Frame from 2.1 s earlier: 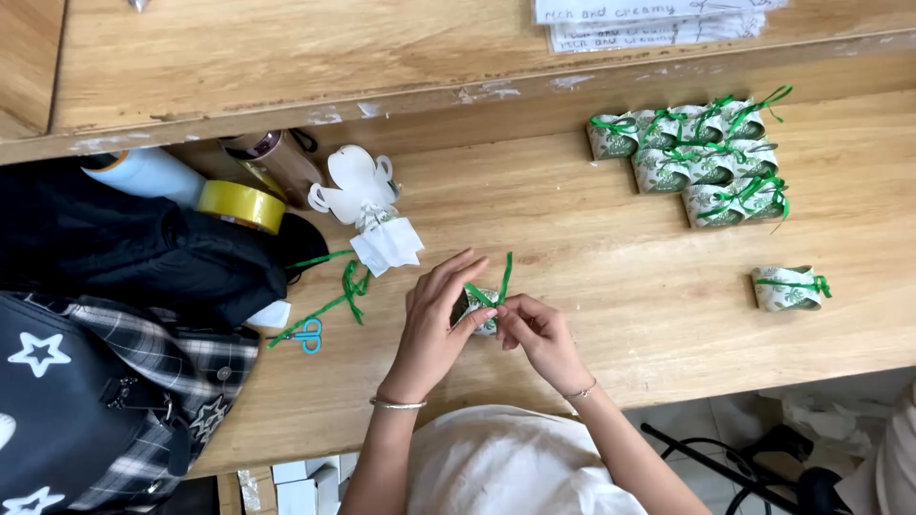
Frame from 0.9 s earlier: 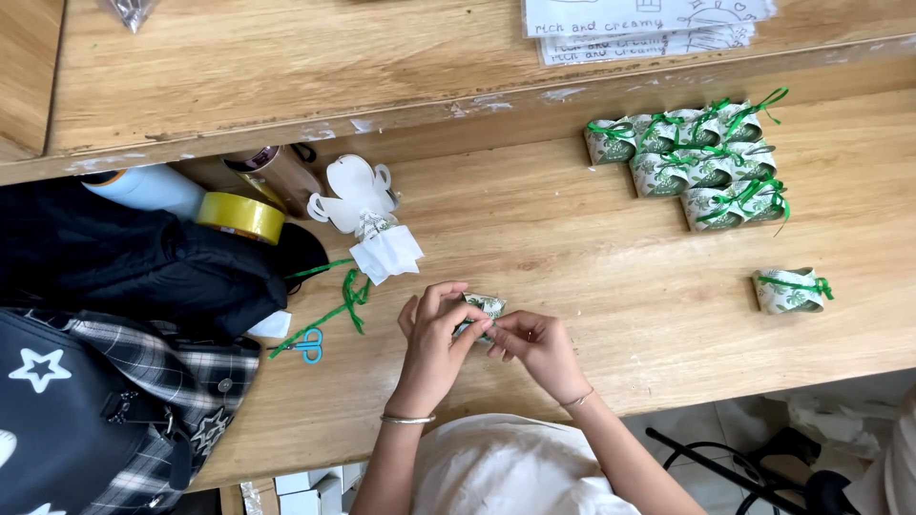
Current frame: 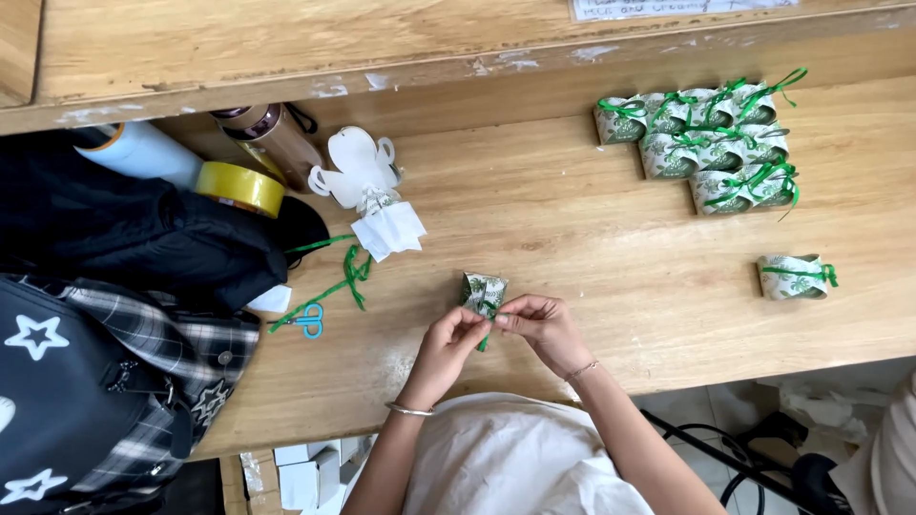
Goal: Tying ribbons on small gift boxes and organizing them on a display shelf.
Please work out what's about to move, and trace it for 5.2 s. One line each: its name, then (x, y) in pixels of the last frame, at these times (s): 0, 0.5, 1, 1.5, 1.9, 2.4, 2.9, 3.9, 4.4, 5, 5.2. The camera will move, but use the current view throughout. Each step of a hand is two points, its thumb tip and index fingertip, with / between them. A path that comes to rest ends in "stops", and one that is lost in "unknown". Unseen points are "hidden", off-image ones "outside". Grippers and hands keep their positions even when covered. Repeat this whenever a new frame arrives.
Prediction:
small green and white leaf-print gift box: (484, 295) (481, 298) (479, 299) (480, 302) (483, 304) (479, 302) (474, 302) (470, 292) (495, 268) (493, 293) (493, 292)
green ribbon: (488, 315) (483, 292) (480, 297) (486, 301) (484, 296) (483, 297) (477, 301) (477, 284) (502, 258) (493, 274) (492, 283)
left hand: (486, 325)/(486, 330) (407, 301)/(412, 300) (386, 316)/(389, 322) (458, 330)/(429, 299) (480, 310)/(473, 309) (465, 300)/(460, 303) (465, 317)/(454, 319) (446, 273)/(452, 277) (480, 249)/(475, 253) (465, 257)/(462, 264) (461, 267)/(465, 273)
right hand: (506, 320)/(503, 312) (570, 278)/(563, 277) (589, 268)/(582, 270) (526, 285)/(523, 250) (492, 299)/(484, 287) (494, 298)/(490, 298) (501, 307)/(504, 305) (514, 289)/(509, 293) (537, 249)/(526, 256) (533, 253)/(526, 259) (535, 261)/(528, 264)

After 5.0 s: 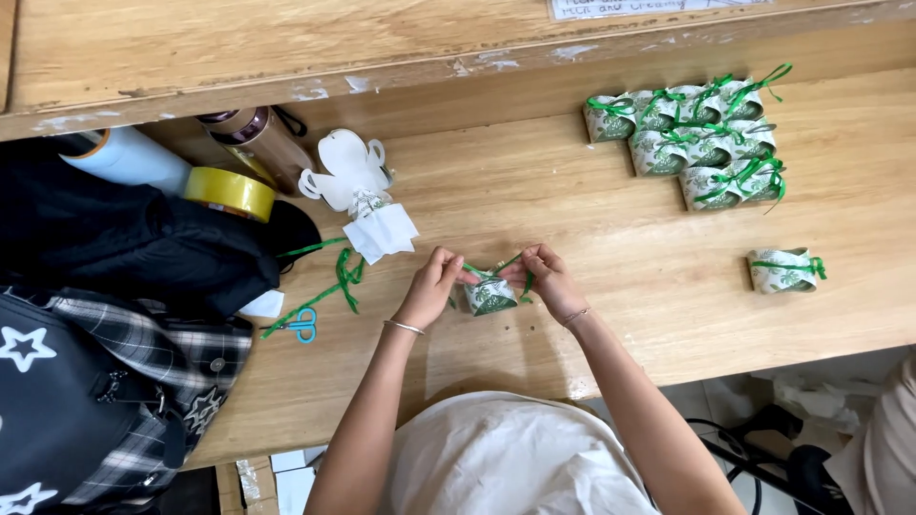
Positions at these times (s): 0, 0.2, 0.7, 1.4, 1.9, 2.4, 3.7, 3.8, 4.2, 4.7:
green ribbon: (490, 275) (489, 283) (489, 288) (493, 285) (491, 291) (486, 293) (493, 290) (495, 287) (496, 282) (493, 280)
left hand: (461, 258)/(458, 266) (457, 268)/(462, 274) (449, 269)/(427, 267) (490, 298)/(463, 264) (477, 301)/(467, 299) (456, 295)/(461, 298) (474, 290)/(482, 282) (483, 292)/(488, 283) (492, 287)/(492, 278) (496, 289)/(477, 264)
right hand: (528, 252)/(522, 259) (531, 260)/(523, 264) (536, 263)/(538, 277) (518, 327)/(500, 309) (509, 292)/(506, 285) (510, 310)/(520, 304) (520, 290)/(512, 293) (518, 284)/(505, 284) (512, 277)/(504, 273) (503, 282)/(496, 275)

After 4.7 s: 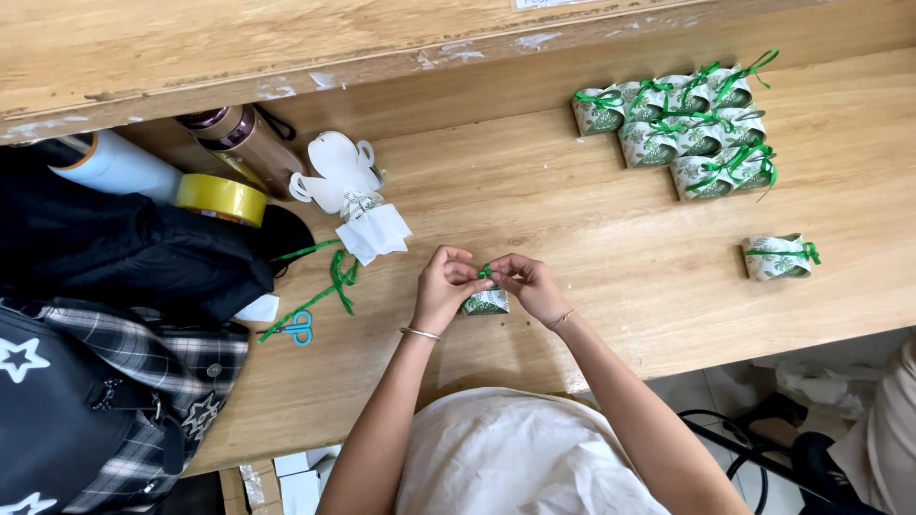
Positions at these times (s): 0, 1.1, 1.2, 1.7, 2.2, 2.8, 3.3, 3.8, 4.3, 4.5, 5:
green ribbon: (487, 273) (483, 280) (482, 280) (490, 285) (491, 289) (487, 281) (493, 291) (491, 293) stops
left hand: (490, 283)/(469, 258) (488, 286)/(478, 261) (488, 282)/(477, 262) (482, 284)/(480, 274) (478, 288)/(483, 280) (485, 287)/(482, 262) (487, 287)/(487, 278) (482, 300)/(487, 292) (465, 292)/(467, 288) (459, 289)/(461, 288) (461, 290)/(457, 289)
right hand: (497, 275)/(490, 269) (489, 280)/(487, 276) (492, 275)/(489, 275) (494, 273)/(491, 274) (493, 276)/(488, 276) (494, 278)/(489, 275) (499, 281)/(496, 271) (499, 288)/(495, 277) (511, 308)/(511, 297) (513, 315)/(513, 305) (520, 313)/(522, 304)

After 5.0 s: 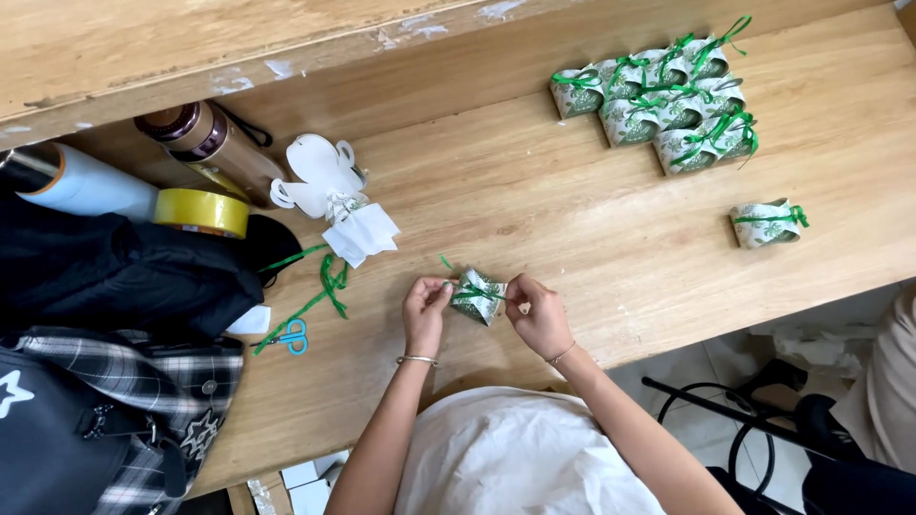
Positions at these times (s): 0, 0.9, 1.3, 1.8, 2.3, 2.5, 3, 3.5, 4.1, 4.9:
left hand: (450, 286)/(446, 285) (457, 273)/(454, 270) (459, 279)/(457, 278) (456, 267)/(452, 267) (465, 281)/(452, 265) (465, 278)/(457, 265) (463, 280)/(463, 263) (460, 274)/(461, 269) (463, 275)/(462, 276) (408, 345)/(413, 343)
right hand: (510, 303)/(512, 295) (484, 303)/(489, 304) (473, 288)/(479, 294) (481, 301)/(491, 303) (486, 285)/(498, 243) (492, 286)/(490, 263) (497, 277)/(498, 258) (501, 278)/(499, 263) (506, 280)/(504, 262) (490, 302)/(493, 289)

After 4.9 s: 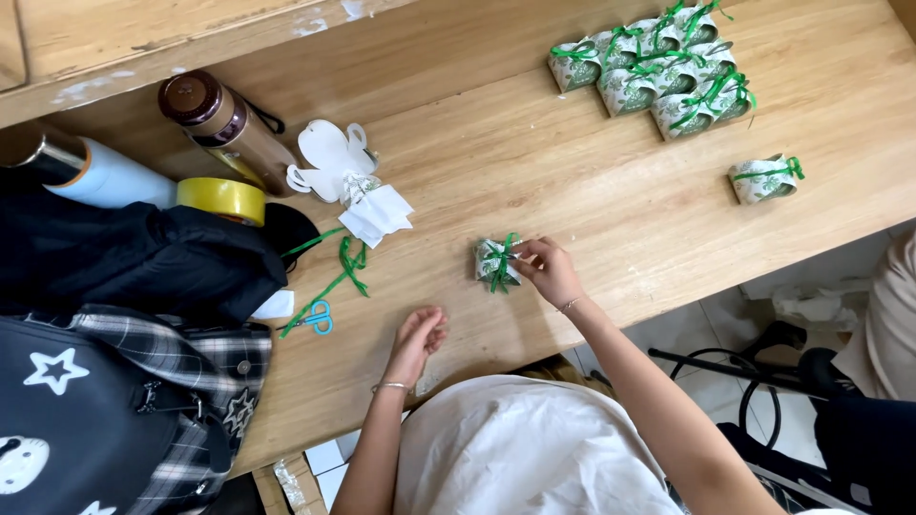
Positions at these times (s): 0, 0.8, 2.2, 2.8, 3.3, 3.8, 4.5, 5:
small green and white leaf-print gift box: (497, 262) (439, 311) outside outside outside outside outside outside
green ribbon: (502, 257) (440, 295) outside outside outside outside outside outside
left hand: (435, 315)/(438, 314) (456, 336)/(398, 296) outside outside outside outside outside outside
right hand: (513, 265)/(514, 253) (455, 290)/(450, 284) outside outside outside outside outside outside

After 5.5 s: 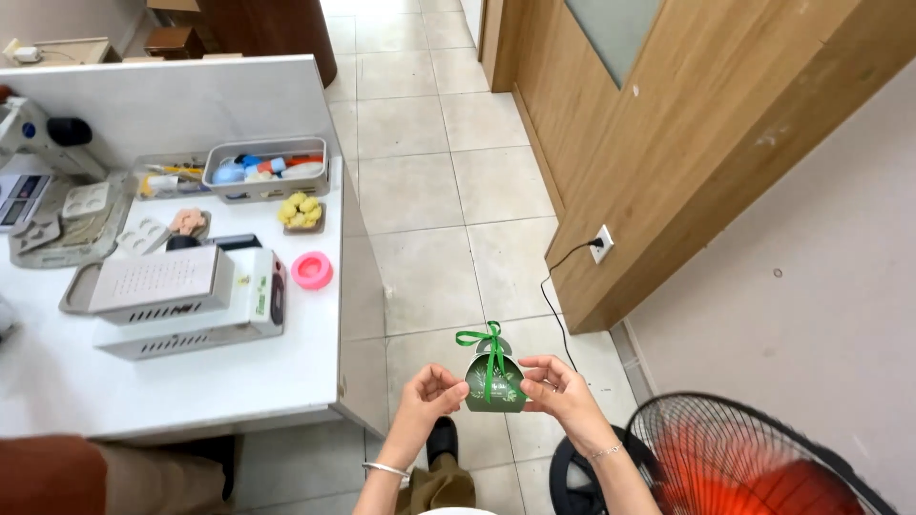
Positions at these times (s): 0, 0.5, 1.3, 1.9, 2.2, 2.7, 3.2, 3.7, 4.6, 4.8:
small green and white leaf-print gift box: (494, 379) (460, 192) (443, 20) outside outside outside outside outside outside outside
green ribbon: (490, 343) (457, 169) (440, 6) outside outside outside outside outside outside outside
left hand: (463, 387)/(452, 388) (437, 193)/(429, 205) (425, 19)/(427, 29) outside outside outside outside outside outside outside
right hand: (524, 386)/(520, 368) (481, 186)/(479, 188) (455, 12)/(456, 20) outside outside outside outside outside outside outside

